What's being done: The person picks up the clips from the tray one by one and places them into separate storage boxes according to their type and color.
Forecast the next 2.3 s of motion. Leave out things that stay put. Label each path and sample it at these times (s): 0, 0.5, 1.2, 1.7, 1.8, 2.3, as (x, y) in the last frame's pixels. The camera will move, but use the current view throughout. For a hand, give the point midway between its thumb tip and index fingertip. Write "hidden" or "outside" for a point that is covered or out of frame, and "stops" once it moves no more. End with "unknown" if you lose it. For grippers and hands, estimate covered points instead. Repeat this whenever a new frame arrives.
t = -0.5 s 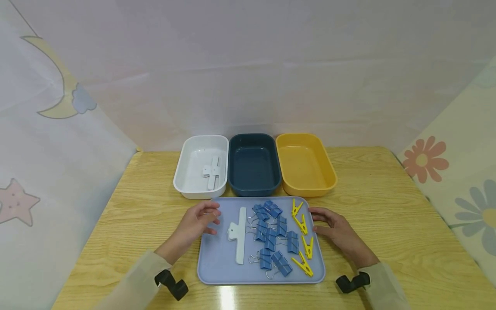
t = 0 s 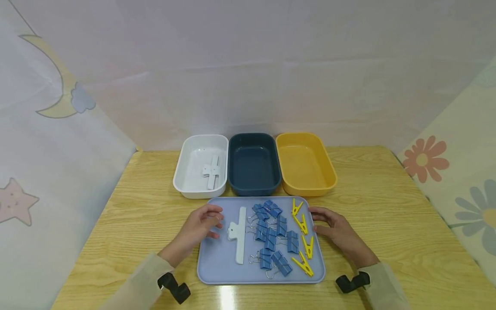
left hand: (226, 215) (230, 219) (233, 223) (236, 224) stops

